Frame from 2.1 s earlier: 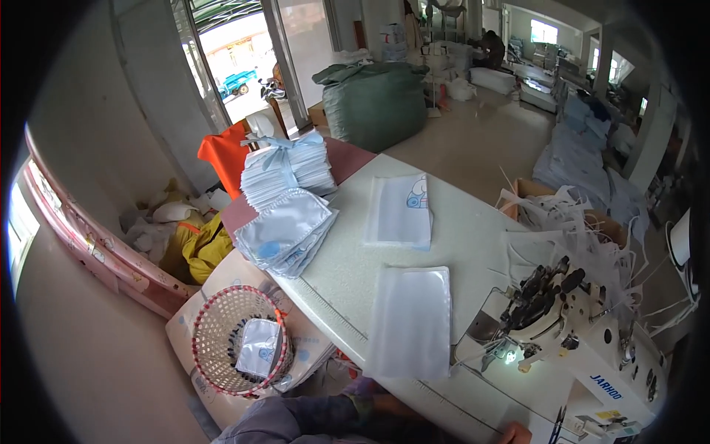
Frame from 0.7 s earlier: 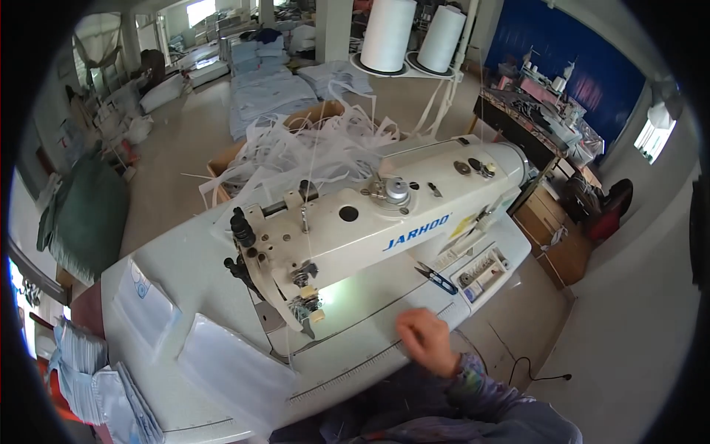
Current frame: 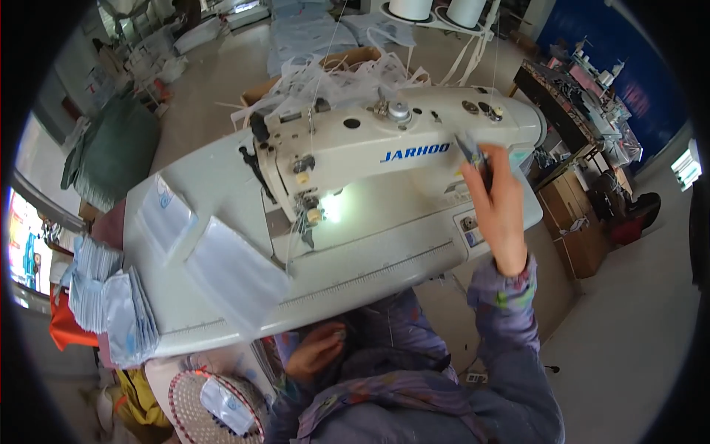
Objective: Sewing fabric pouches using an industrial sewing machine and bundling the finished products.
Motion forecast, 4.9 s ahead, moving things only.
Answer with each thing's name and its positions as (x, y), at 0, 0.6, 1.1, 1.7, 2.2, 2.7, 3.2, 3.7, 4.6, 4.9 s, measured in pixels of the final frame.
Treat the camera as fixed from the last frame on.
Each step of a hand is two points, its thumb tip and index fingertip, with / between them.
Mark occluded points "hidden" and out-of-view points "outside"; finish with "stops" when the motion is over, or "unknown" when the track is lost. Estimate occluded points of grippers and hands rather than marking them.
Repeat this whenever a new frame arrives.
black and blue thread snips: (473, 155) (438, 210) (430, 226) stops
metal bobbin case: hidden (364, 263) (349, 259) (338, 269) (339, 281) hidden hidden hidden hidden hidden
bobbin wound with white thread: (398, 110) (398, 110) (403, 107) (466, 122) (373, 273) (371, 288) (354, 295) (371, 305) (355, 282) (430, 261)
left hand: (327, 334)/(331, 320) (368, 278)/(364, 252) (357, 264)/(350, 249) (332, 261)/(334, 251) (362, 273)/(364, 261) (361, 293)/(353, 282) (344, 299)/(343, 289) (357, 308)/(356, 294) (360, 293)/(347, 269) (422, 275)/(422, 253)
right hand: (474, 172)/(475, 166) (438, 213)/(442, 195) (407, 113)/(410, 96) (474, 125)/(461, 101) (384, 282)/(380, 257) (399, 273)/(397, 270) (428, 262)/(427, 243) (371, 309)/(363, 287) (565, 285)/(564, 287) (514, 249)/(518, 239)

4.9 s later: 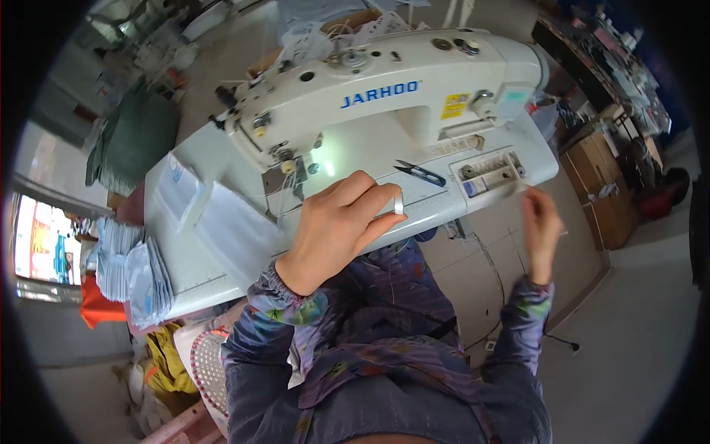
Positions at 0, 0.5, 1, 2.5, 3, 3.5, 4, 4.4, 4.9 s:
black and blue thread snips: (422, 173) (478, 182) (483, 203) (423, 180) stops
metal bobbin case: hidden hidden hidden (395, 181) (382, 183) (347, 231) hidden hidden hidden
bobbin wound with white thread: (398, 203) (450, 157) (452, 153) (397, 188) hidden hidden hidden hidden hidden
left hand: (397, 221)/(393, 196) (453, 175)/(442, 151) (456, 173)/(444, 150) (391, 190)/(404, 171) (369, 188)/(385, 168) (336, 240)/(346, 227) (281, 274)/(284, 266) (294, 250)/(298, 243) (302, 253)/(307, 246)
right hand: (527, 206)/(533, 195) (473, 182)/(470, 177) (465, 203)/(468, 194) (411, 199)/(412, 187) (400, 206)/(399, 206) (384, 199)/(386, 193) (395, 203)/(394, 200) stops

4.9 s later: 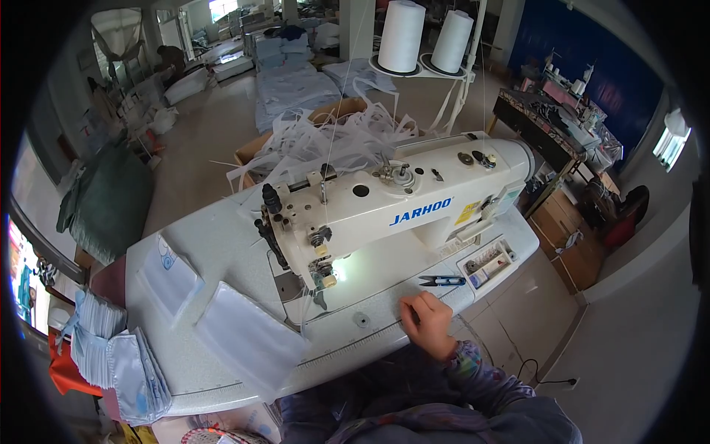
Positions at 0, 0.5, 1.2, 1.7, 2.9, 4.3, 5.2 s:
empty metal bobbin: (362, 320) (362, 320) (398, 292) (423, 278) (432, 265) hidden hidden
left hand: (299, 353)/(303, 346) (350, 358)/(355, 351) (386, 287)/(390, 278) (415, 272)/(411, 265) (413, 269)/(420, 261) (387, 155)/(381, 159) (380, 155)/(379, 155)
right hand: (406, 304)/(405, 301) (485, 177)/(484, 158) (448, 308)/(449, 302) (445, 269)/(441, 263) (452, 263)/(452, 259) (421, 173)/(402, 154) (426, 123)/(421, 120)

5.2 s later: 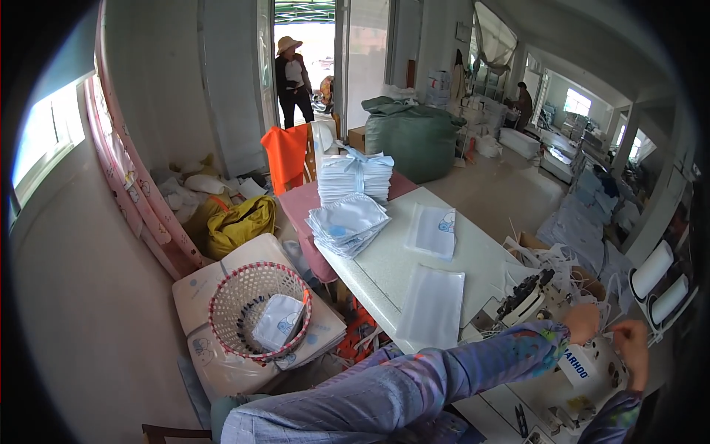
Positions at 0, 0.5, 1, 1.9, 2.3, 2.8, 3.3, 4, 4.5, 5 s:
plain white fabric pouch: (432, 305) (432, 305) (432, 305) (439, 322) (439, 322) (437, 324) (436, 332) (440, 344) (435, 356) (437, 360)
left hand: (586, 329)/(586, 328) (587, 335)/(590, 332) (559, 372)/(562, 368) (439, 329)/(447, 315) (439, 329)/(447, 316) (437, 327)/(444, 314) (459, 304)/(458, 293) (474, 310)/(470, 307) (472, 333)/(470, 328) (475, 337)/(471, 331)

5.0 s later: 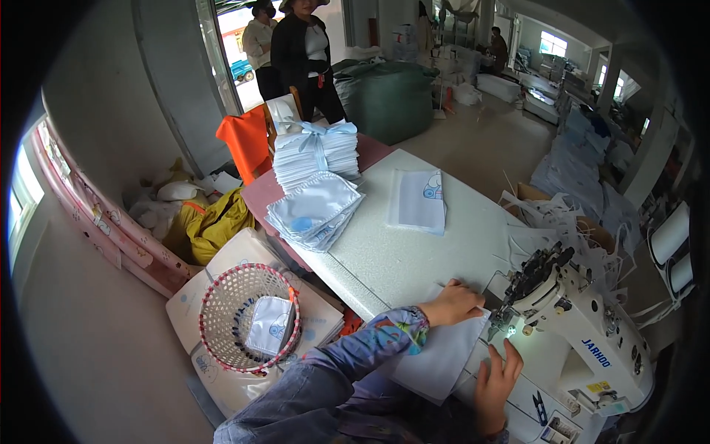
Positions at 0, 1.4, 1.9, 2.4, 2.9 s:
plain white fabric pouch: (440, 349) (455, 345) (453, 344) (453, 346) (461, 335)
left hand: (479, 317)/(474, 310) (480, 321)/(486, 310) (468, 333)/(481, 319) (473, 335)/(488, 322) (480, 322)/(493, 308)
right hand: (487, 365)/(494, 352) (474, 347)/(481, 337) (472, 346)/(481, 335) (472, 351)/(492, 322) (476, 338)/(493, 316)

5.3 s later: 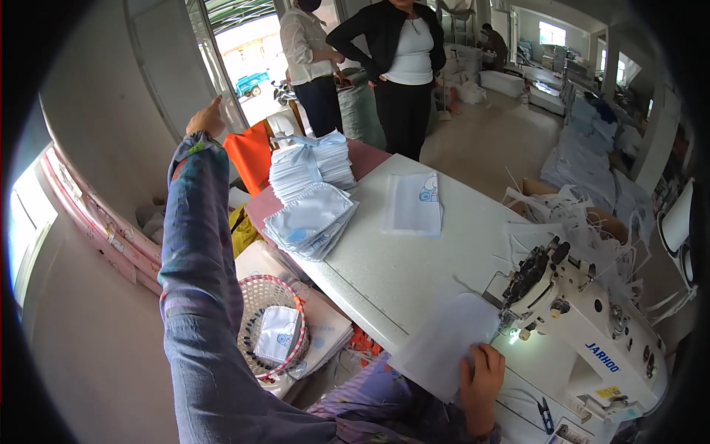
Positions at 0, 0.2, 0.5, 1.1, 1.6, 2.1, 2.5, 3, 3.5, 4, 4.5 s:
left hand: (214, 122)/(220, 95) (215, 119)/(222, 92) (216, 114)/(222, 87) (212, 108)/(219, 82) (213, 115)/(218, 88) (210, 118)/(215, 91) (211, 129)/(212, 97) (284, 110)/(281, 95) (493, 342)/(501, 337) (484, 334)/(493, 324) (484, 338)/(494, 328)

